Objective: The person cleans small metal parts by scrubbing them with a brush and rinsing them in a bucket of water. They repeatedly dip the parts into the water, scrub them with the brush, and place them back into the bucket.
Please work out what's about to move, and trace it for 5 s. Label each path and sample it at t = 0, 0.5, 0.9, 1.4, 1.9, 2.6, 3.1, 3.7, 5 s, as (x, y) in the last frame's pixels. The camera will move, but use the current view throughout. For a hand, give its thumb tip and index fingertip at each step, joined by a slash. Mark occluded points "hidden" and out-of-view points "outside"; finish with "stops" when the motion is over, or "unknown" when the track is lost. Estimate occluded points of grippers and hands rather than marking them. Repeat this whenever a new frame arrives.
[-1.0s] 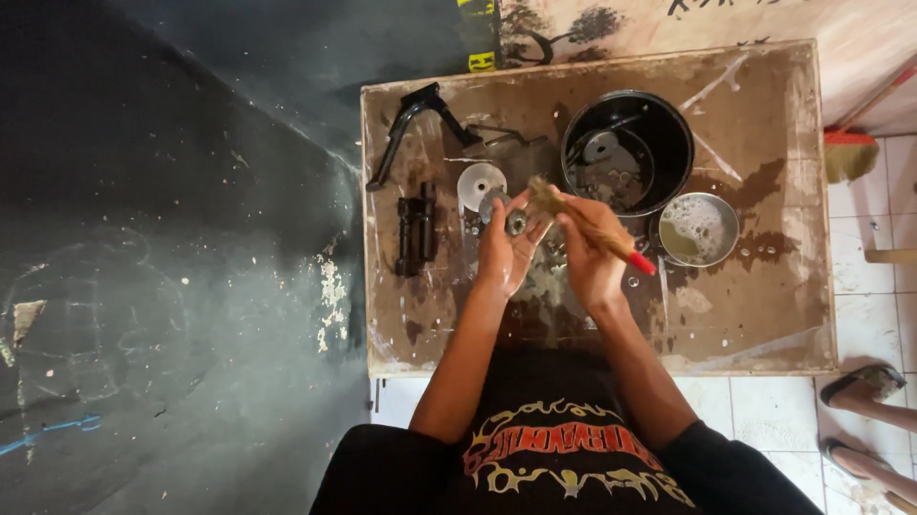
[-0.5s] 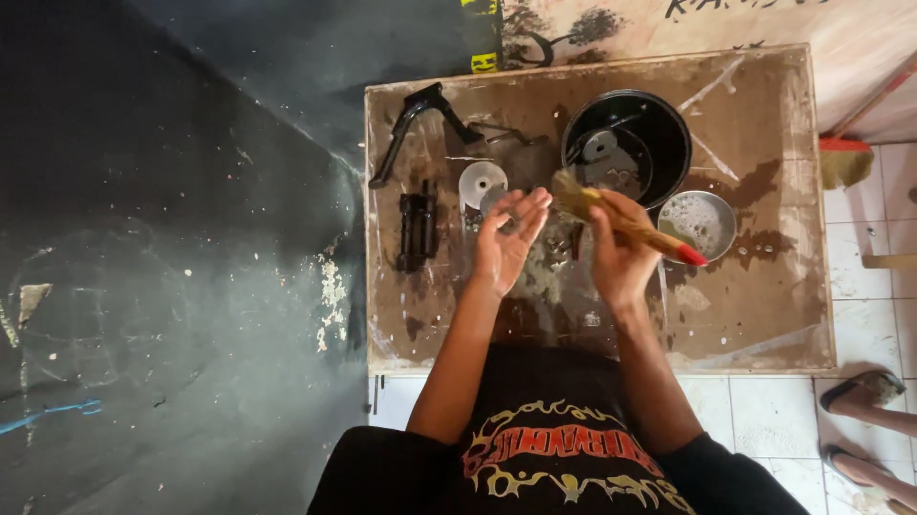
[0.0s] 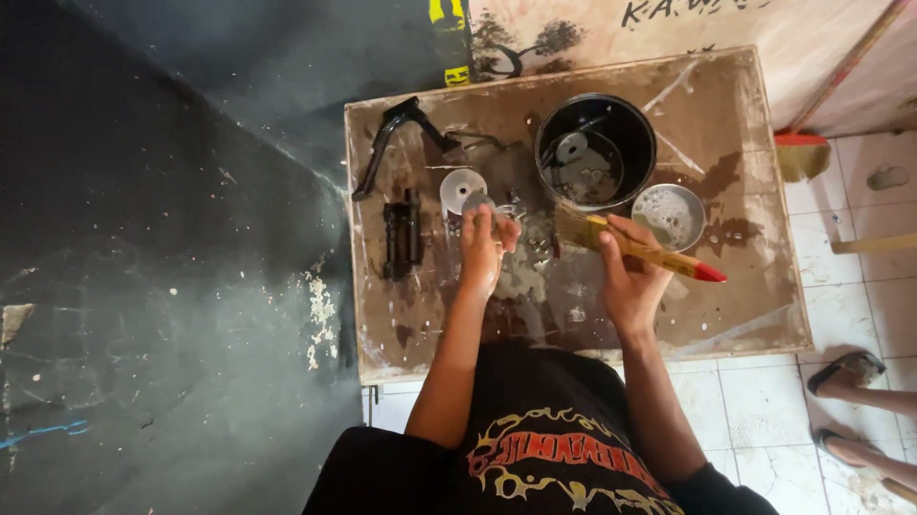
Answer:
yellow paintbrush with red tip: (635, 248) (654, 249) (636, 224) (641, 212) (634, 218) (531, 239) (544, 239) (544, 245) (576, 235)
small round metal ring part: (485, 235) (488, 250) (491, 238) (496, 220) (497, 226) hidden hidden hidden hidden
left hand: (481, 206)/(494, 213) (473, 229)/(485, 241) (496, 211)/(512, 216) (508, 221)/(507, 210) (489, 221)/(504, 220) (467, 240)/(502, 240) (475, 241)/(508, 232) (470, 244)/(509, 239) (505, 250)/(522, 251)
right hand: (605, 235)/(614, 220) (626, 239)/(634, 225) (605, 217)/(614, 200) (609, 207)/(617, 188) (603, 216)/(611, 199) (505, 251)/(504, 236) (516, 252)/(513, 236) (522, 250)/(523, 233) (560, 231)/(548, 223)

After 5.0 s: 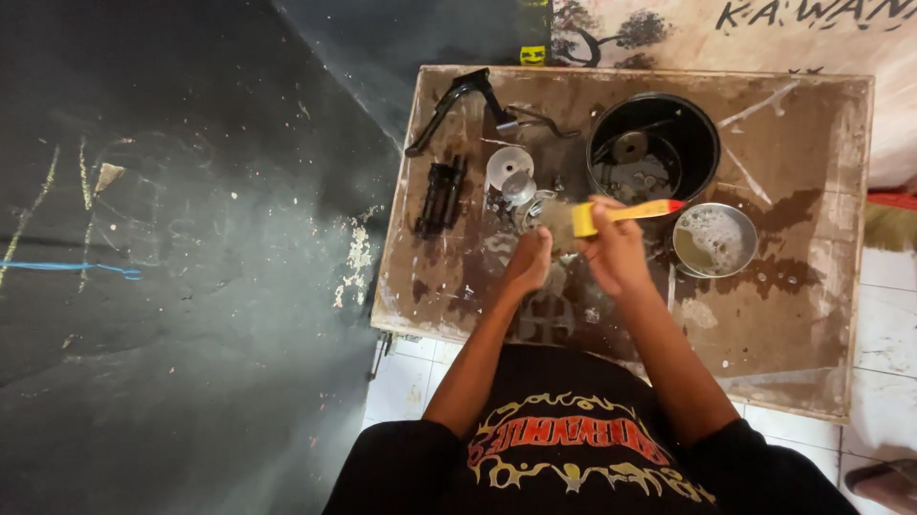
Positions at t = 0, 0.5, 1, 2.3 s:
yellow paintbrush with red tip: (610, 216) (661, 228) (622, 235) (590, 250)
small round metal ring part: hidden (541, 216) hidden (534, 236)
left hand: (541, 226)/(558, 236) (543, 219)/(556, 224) (539, 233)/(548, 235) (519, 206)/(561, 194)
right hand: (596, 208)/(587, 200) (646, 215)/(645, 204) (598, 231)/(598, 221) (568, 239)/(582, 220)

